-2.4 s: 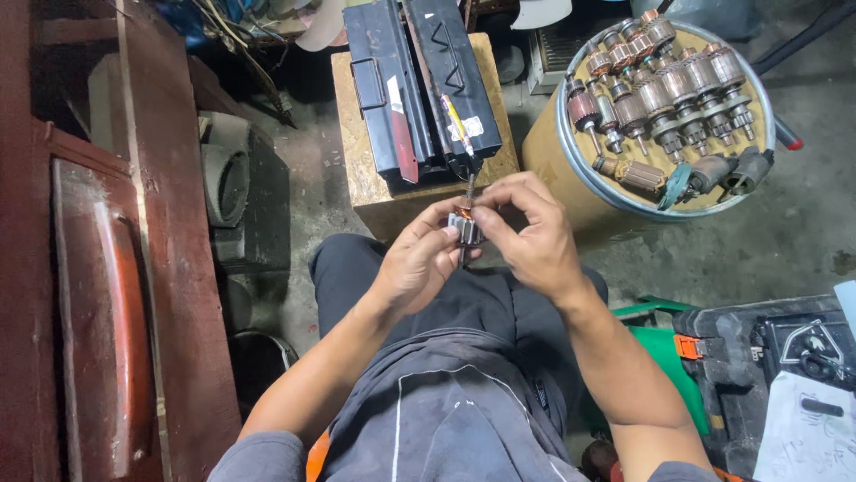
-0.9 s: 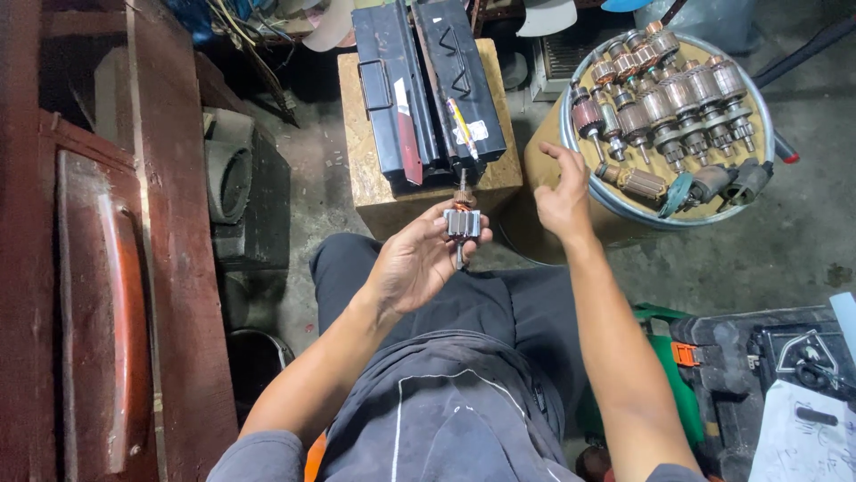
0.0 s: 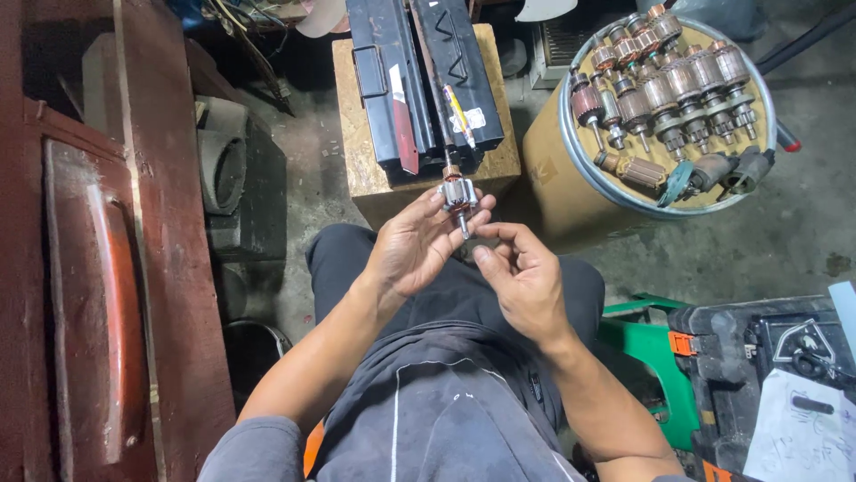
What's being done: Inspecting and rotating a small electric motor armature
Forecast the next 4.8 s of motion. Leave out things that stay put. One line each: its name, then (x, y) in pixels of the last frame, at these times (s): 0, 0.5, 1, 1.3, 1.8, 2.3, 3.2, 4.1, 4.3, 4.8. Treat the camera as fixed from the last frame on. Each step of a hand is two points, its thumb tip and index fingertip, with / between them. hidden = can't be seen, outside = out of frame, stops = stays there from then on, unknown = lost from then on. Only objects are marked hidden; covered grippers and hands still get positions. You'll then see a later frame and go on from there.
small motor armature with copper windings: (459, 195) (464, 202) (463, 201) (467, 197) (466, 190) (463, 187) (470, 195) (483, 212) stops
left hand: (443, 195)/(459, 182) (452, 206)/(468, 186) (447, 205)/(464, 187) (452, 206)/(457, 187) (451, 197)/(449, 187) (444, 189)/(465, 171) (446, 200)/(474, 178) (468, 221)/(477, 177) (469, 218)/(473, 182) (494, 236)/(489, 183)
right hand: (478, 250)/(481, 230) (473, 251)/(482, 239) (461, 256)/(487, 213) (473, 238)/(479, 212) (474, 224)/(472, 209) (468, 230)/(488, 192) (474, 245)/(485, 209) (473, 230)/(501, 187) (472, 234)/(500, 187) (493, 218)/(498, 193)

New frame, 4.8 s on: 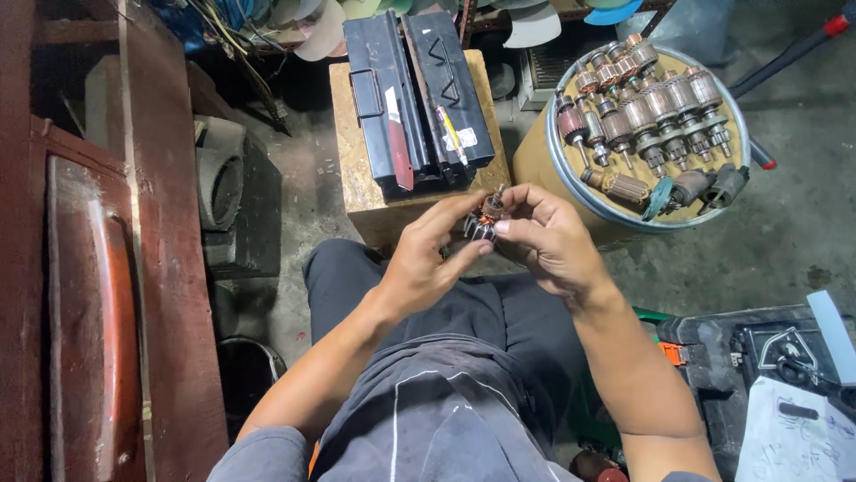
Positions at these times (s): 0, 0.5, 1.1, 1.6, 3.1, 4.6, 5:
left hand: (489, 243)/(484, 193) (488, 248)/(489, 205) (485, 242)/(482, 200) (480, 242)/(481, 197) (491, 232)/(473, 190) (468, 206)/(470, 202) (470, 207)/(469, 203)
right hand: (488, 227)/(493, 202) (494, 225)/(487, 194) (489, 219)/(481, 191) (492, 227)/(483, 184) (481, 235)/(497, 209) (497, 217)/(491, 195) (498, 215)/(490, 197)

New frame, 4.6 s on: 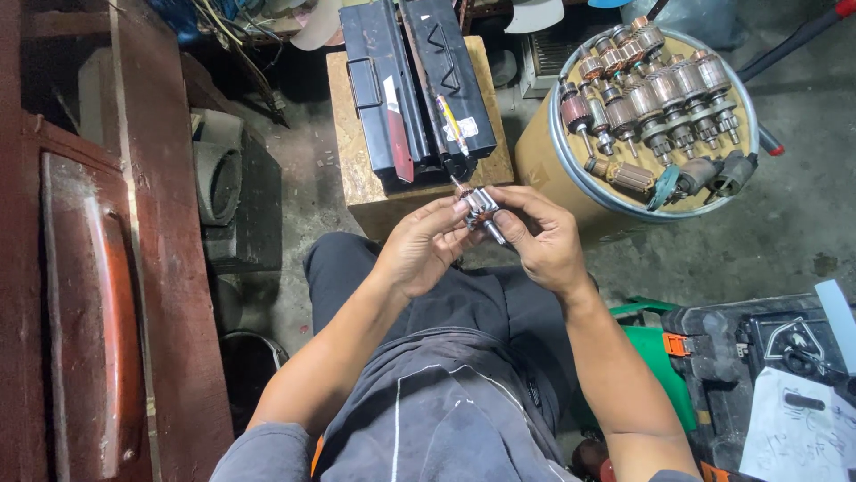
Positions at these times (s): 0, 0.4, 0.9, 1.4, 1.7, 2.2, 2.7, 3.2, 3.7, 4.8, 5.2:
small motor armature with copper windings: (479, 206) (478, 207) (477, 209) (477, 211) (479, 215) (476, 230) (475, 234) (474, 234) (475, 232) stops
left hand: (467, 202)/(469, 197) (468, 203)/(468, 199) (474, 212)/(464, 197) (481, 223)/(465, 189) (481, 226)/(465, 188) (483, 243)/(477, 200) (484, 249)/(487, 206) (482, 246)/(484, 201) (482, 249)/(480, 203) (479, 239)/(478, 195) (473, 235)/(479, 194)
right hand: (497, 213)/(490, 191) (497, 211)/(490, 193) (490, 220)/(489, 205) (496, 223)/(491, 212) (496, 224)/(492, 213) (496, 229)/(486, 222) (489, 238)/(483, 237) (490, 239)/(485, 233) (491, 235)/(484, 236) (489, 232)/(491, 211) (487, 239)/(502, 190)

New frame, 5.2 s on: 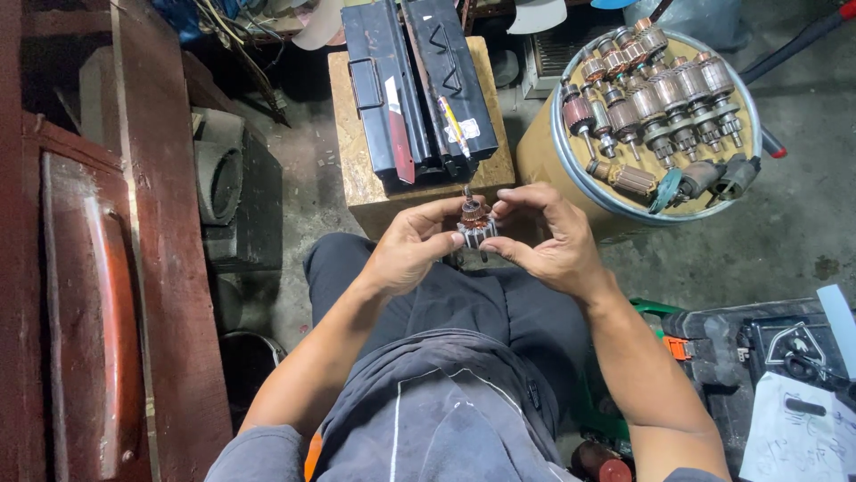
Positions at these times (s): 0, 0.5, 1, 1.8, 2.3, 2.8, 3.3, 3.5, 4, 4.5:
small motor armature with copper windings: (476, 229) (469, 231) (453, 210) (453, 208) (463, 225) (466, 228) (474, 230) (474, 229) (472, 224) (471, 220)
left hand: (474, 237)/(480, 196) (454, 238)/(471, 197) (436, 217)/(463, 181) (436, 216)/(462, 185) (445, 225)/(470, 194) (449, 230)/(467, 196) (476, 246)/(475, 203) (478, 244)/(472, 200) (480, 240)/(470, 193) (479, 231)/(471, 192)
right hand: (488, 241)/(503, 192) (484, 250)/(513, 197) (488, 246)/(492, 222) (496, 222)/(493, 213) (515, 211)/(518, 203) (523, 208)/(526, 203) (490, 240)/(495, 212) (490, 236)/(491, 210) (482, 240)/(486, 208) (479, 235)/(482, 207)

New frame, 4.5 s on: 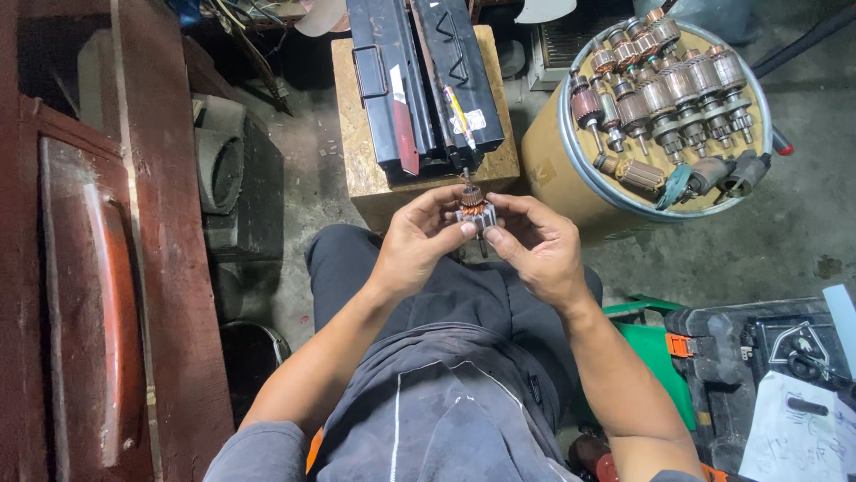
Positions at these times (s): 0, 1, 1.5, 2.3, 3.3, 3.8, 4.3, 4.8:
left hand: (484, 227)/(476, 187) (463, 205)/(470, 204) (464, 204)/(471, 205) (464, 205)/(468, 206) (467, 210)/(472, 202) (465, 208)/(472, 203) (471, 222)/(470, 194) (478, 231)/(471, 189)
right hand: (483, 231)/(487, 202) (496, 211)/(487, 202) (494, 212)/(487, 201) (486, 223)/(485, 203) (485, 225)/(488, 207) (486, 221)/(486, 204) (505, 214)/(490, 201) (497, 223)/(497, 208)

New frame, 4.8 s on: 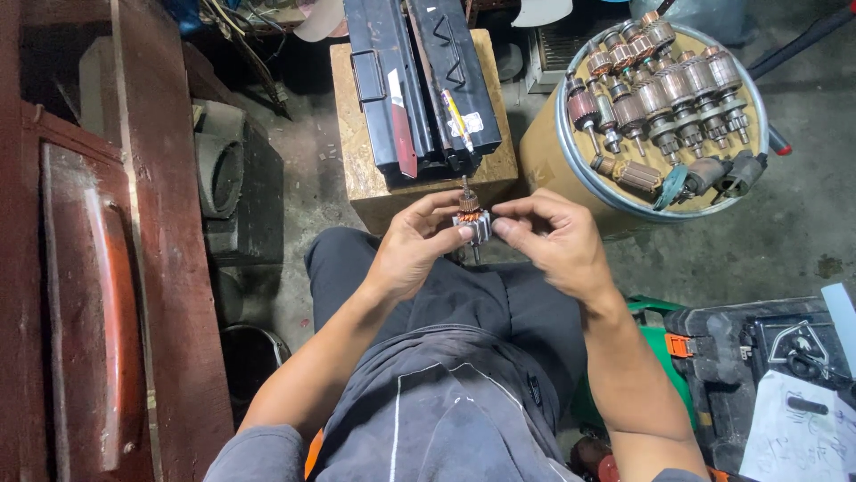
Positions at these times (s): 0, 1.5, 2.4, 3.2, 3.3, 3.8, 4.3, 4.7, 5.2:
left hand: (477, 232)/(470, 190) (476, 241)/(468, 192) (477, 236)/(473, 192) (472, 220)/(475, 201) (470, 219)/(472, 202) (470, 212)/(476, 210) (467, 213)/(477, 217) (467, 216)/(479, 214) (475, 222)/(468, 191)
right hand: (496, 224)/(496, 209) (485, 235)/(491, 214) (484, 232)/(490, 217) (484, 229)/(483, 211) (482, 221)/(480, 207) (480, 214)/(481, 206) (482, 215)/(484, 207) (479, 218)/(483, 206) (486, 226)/(486, 207)

